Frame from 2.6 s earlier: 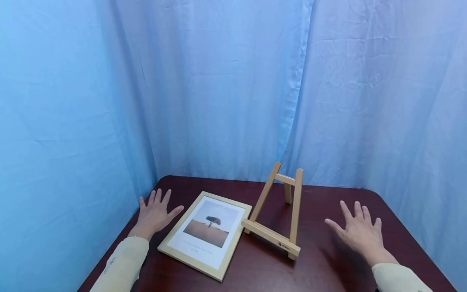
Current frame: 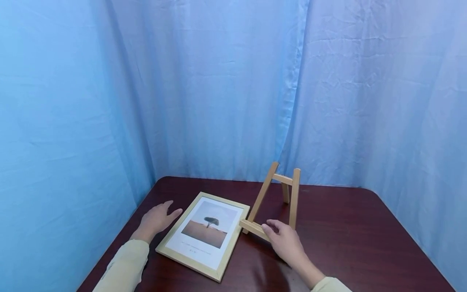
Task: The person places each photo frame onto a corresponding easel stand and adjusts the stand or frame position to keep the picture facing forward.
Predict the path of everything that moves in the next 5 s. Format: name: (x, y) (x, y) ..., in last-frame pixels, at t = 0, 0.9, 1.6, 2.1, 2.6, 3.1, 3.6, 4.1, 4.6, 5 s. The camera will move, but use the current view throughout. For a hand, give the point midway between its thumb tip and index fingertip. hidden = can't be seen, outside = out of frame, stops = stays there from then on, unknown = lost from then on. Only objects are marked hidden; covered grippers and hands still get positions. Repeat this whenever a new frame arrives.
wooden photo frame with tree picture: (205, 234) (205, 234) (205, 234) (205, 234) (205, 234) (205, 234) (205, 234) (201, 229) (199, 219) (201, 208)
left hand: (181, 205) (180, 210) (182, 213) (183, 214) (184, 216) (183, 218) (184, 220) (180, 218) (177, 211) (178, 200)
right hand: (267, 221) (248, 235) (242, 238) (237, 239) (235, 242) (235, 244) (234, 244) (234, 234) (232, 225) (235, 215)

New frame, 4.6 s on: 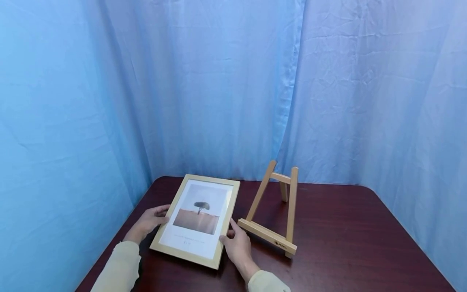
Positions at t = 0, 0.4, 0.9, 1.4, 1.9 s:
wooden photo frame with tree picture: (196, 219) (199, 208) (205, 194) (214, 186) (226, 178)
left hand: (175, 212) (175, 200) (179, 189) (186, 184) (194, 176)
right hand: (230, 225) (233, 215) (240, 203) (252, 195) (265, 190)

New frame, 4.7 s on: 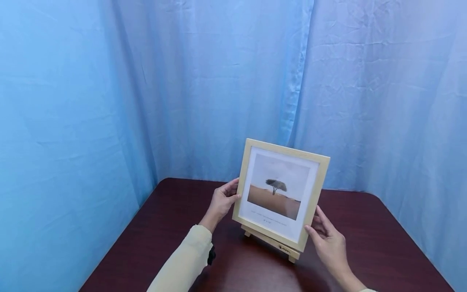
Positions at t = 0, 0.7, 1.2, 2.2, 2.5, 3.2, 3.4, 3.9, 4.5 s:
right hand: (315, 215) (315, 217) (315, 216) (315, 212) (314, 210) (314, 209) (315, 208) (313, 204) (312, 203)

